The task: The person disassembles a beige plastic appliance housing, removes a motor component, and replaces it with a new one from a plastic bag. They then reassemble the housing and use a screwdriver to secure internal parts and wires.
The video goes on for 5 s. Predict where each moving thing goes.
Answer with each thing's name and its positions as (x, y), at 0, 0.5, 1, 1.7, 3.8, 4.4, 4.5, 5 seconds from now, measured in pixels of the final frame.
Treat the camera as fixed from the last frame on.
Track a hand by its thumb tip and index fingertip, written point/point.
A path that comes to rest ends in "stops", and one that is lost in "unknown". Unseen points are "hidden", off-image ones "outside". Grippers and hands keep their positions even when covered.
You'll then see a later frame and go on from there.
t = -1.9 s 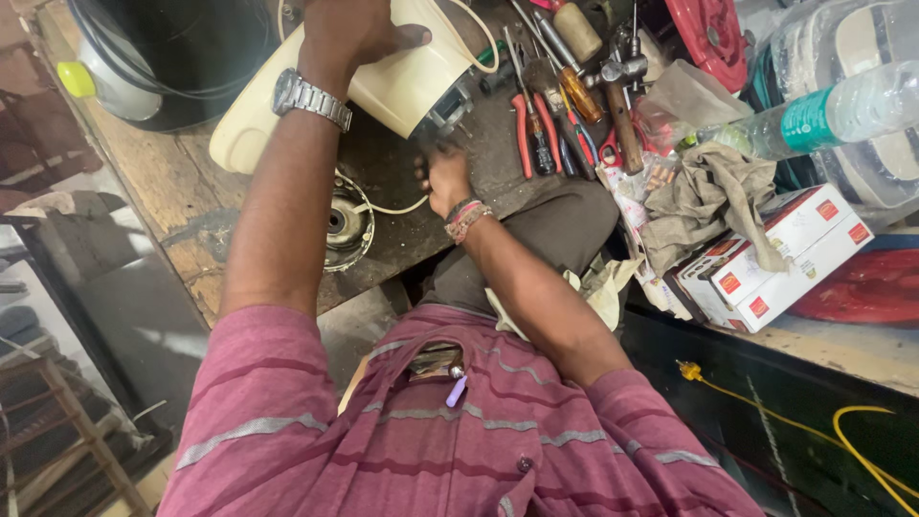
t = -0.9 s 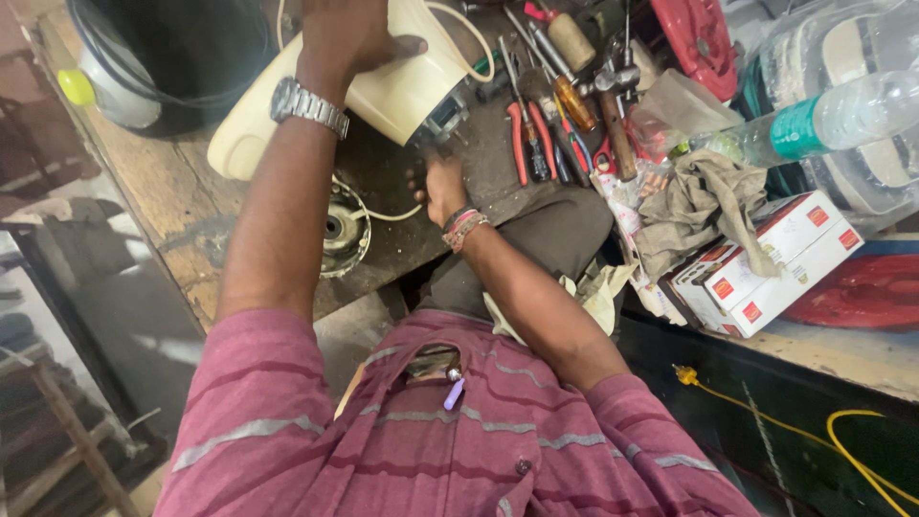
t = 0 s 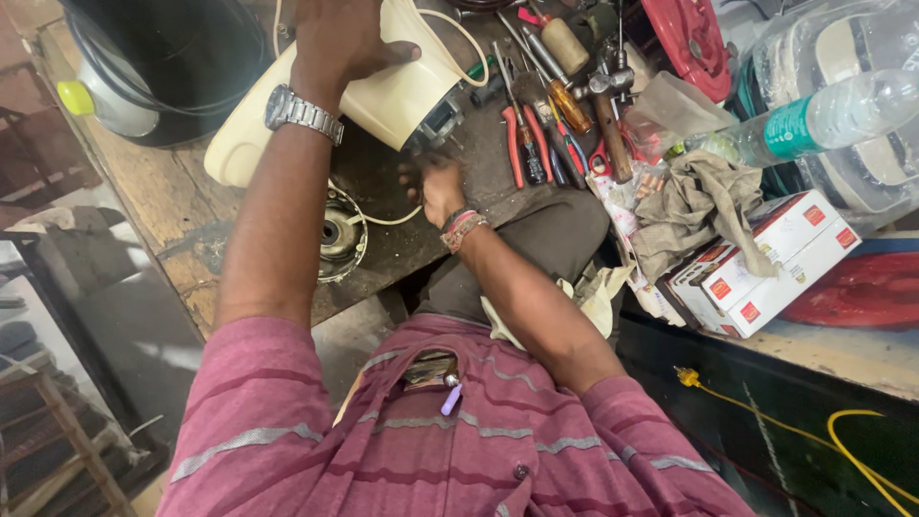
old dirty round motor cover: (333, 233) (333, 233) (333, 233) (333, 233) (333, 233) (315, 233) (316, 234) (445, 189)
left hand: (413, 50)/(379, 0) (411, 52)/outside (409, 59)/outside (408, 65)/outside unknown
right hand: (413, 149)/(411, 153) (477, 125)/(473, 122) (460, 112)/(453, 114) (456, 117)/(452, 109) (458, 162)/(471, 151) (450, 165)/(454, 156) (450, 167)/(453, 157) (523, 173)/(474, 151)

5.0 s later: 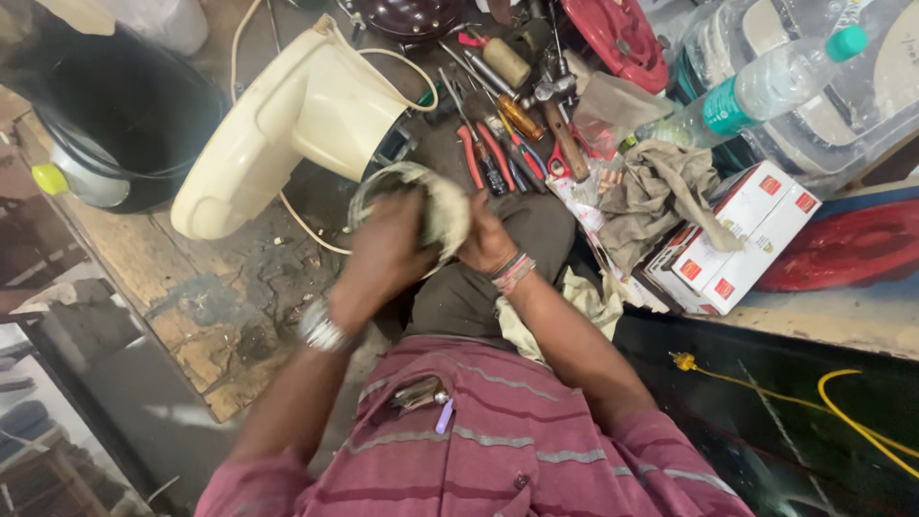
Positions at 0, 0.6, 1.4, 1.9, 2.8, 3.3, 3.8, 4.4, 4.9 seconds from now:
old dirty round motor cover: (409, 215) (484, 179) (484, 180) (476, 180) (472, 181) (405, 241) (410, 236) (419, 226) (418, 225)
green-handled screwdriver: (429, 98) (429, 98) (429, 98) (429, 98) (429, 98) (429, 98) (429, 98) (429, 98) (450, 94)
small black rubber bushing: hidden (487, 184) (485, 183) (477, 183) (471, 185) hidden hidden (412, 218) (412, 218)
left hand: (428, 248)/(419, 201) (486, 203)/(486, 166) (487, 203)/(475, 167) (490, 206)/(470, 170) (486, 202)/(464, 170) (429, 292)/(432, 263) (452, 276)/(442, 244) (447, 273)/(404, 198) (447, 276)/(405, 199)
right hand: (485, 191)/(436, 176) (542, 172)/(500, 151) (544, 175)/(500, 153) (539, 176)/(500, 155) (536, 172)/(493, 153) (443, 199)/(421, 219) (514, 155)/(516, 142) (454, 85)/(442, 70) (433, 66)/(420, 60)

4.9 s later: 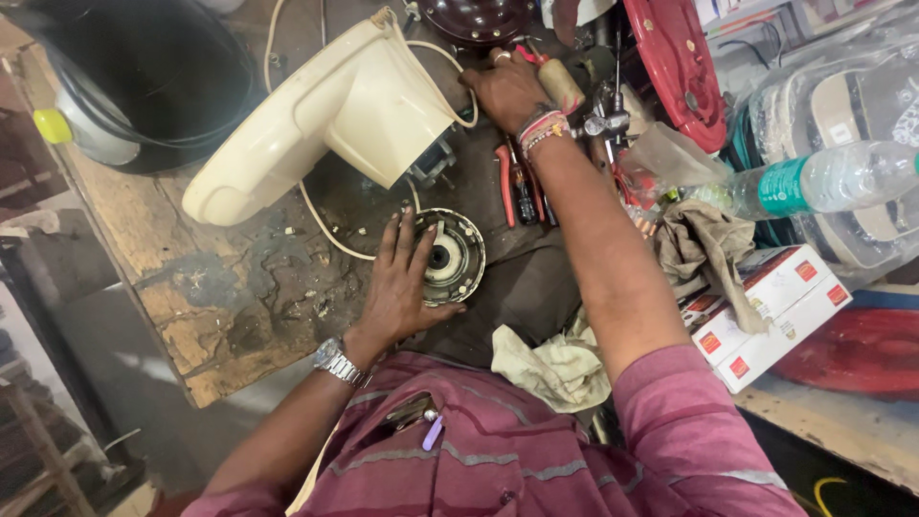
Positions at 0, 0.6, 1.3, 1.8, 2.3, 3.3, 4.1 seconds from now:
old dirty round motor cover: (441, 256) (441, 260) (475, 235) (474, 233) stops
green-handled screwdriver: (493, 125) (520, 129) (500, 264) (497, 257) (495, 259) (491, 256) hidden
left hand: (459, 309)/(431, 226) (458, 314)/(432, 230) (477, 287)/(462, 252) (469, 290)/(463, 255) stops
right hand: (479, 92)/(467, 83) (533, 135)/(538, 122) (504, 266)/(506, 253) (497, 263)/(498, 248) (498, 265)/(498, 250) (492, 262)/(496, 252) (490, 258)/(491, 257)

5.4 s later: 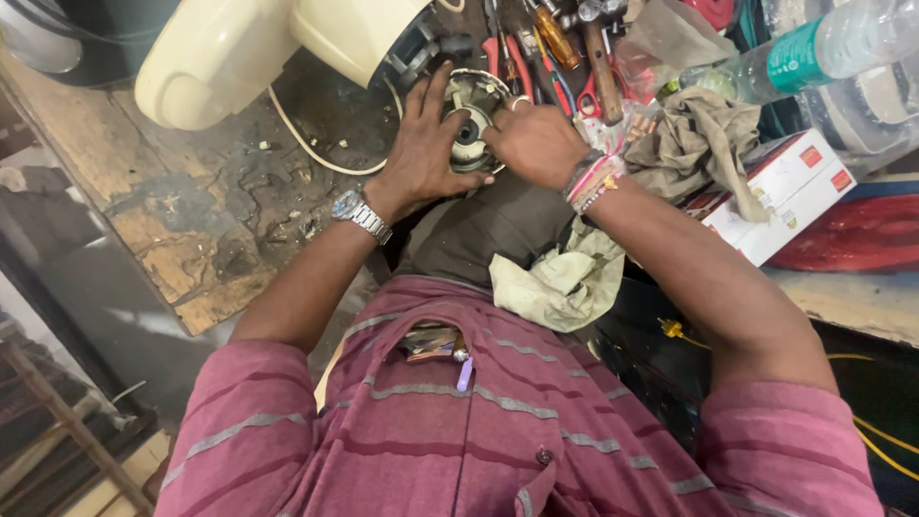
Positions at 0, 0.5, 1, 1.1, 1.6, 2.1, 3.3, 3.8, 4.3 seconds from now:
old dirty round motor cover: (470, 122) (471, 124) (474, 125) (478, 121) (466, 121) (534, 52) outside stops
green-handled screwdriver: hidden hidden (512, 139) (518, 130) (557, 108) (613, 26) (545, 49) stops
small black rubber bushing: (467, 131) (467, 131) (469, 135) (470, 136) (451, 138) (402, 158) hidden hidden hidden
left hand: (487, 179)/(466, 109) (487, 179)/(462, 119) (483, 172)/(460, 118) (474, 158)/(460, 125) (460, 156)/(437, 118) (421, 165)/(395, 133) unknown
right hand: (500, 147)/(499, 136) (510, 121)/(515, 112) (524, 120)/(521, 103) (524, 116)/(526, 103) (529, 104)/(551, 104) (583, 42)/(603, 25) (448, 154)/(445, 151) (446, 156)/(439, 151) (460, 146)/(451, 143)

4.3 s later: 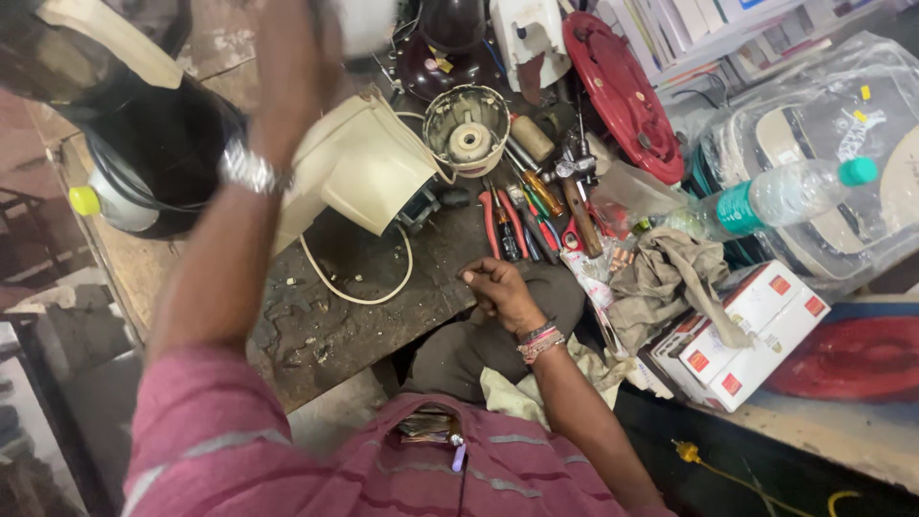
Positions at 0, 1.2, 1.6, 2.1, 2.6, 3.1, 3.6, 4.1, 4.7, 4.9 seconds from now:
translucent plastic bag: hidden (497, 214) (499, 218) (484, 224) (482, 221) (441, 233) (452, 260) (448, 238) stops
new white round motor cover: hidden (497, 211) (495, 215) (486, 221) (490, 225) (455, 225) (330, 245) (452, 245) stops
right hand: (467, 272)/(459, 270) (548, 238)/(515, 236) (548, 239)/(517, 232) (537, 238)/(504, 235) (547, 239)/(512, 241) (506, 246)/(494, 255) (503, 229)/(511, 245) (542, 222)/(538, 230) (481, 237)/(466, 241) (476, 241)/(463, 248)

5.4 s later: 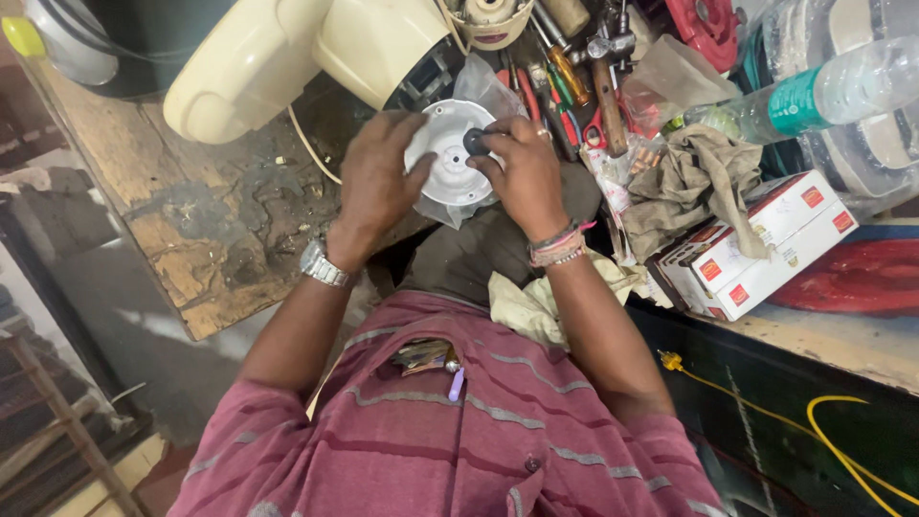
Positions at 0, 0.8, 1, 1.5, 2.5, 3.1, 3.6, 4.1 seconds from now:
small black rubber bushing: (477, 142) (457, 155) (458, 158) (457, 157) (456, 156) (455, 155) hidden hidden
left hand: (433, 162)/(426, 118) (450, 170)/(448, 157) (448, 163)/(448, 155) (460, 149)/(456, 147) (449, 154)/(448, 153) (445, 180)/(436, 178) (461, 180)/(461, 163) (490, 214)/(496, 147)
right hand: (472, 166)/(478, 147) (529, 148)/(542, 125) (527, 148)/(538, 125) (523, 148)/(530, 130) (520, 151)/(522, 140) (519, 154)/(520, 143) (525, 158)/(528, 143) (541, 183)/(497, 159)

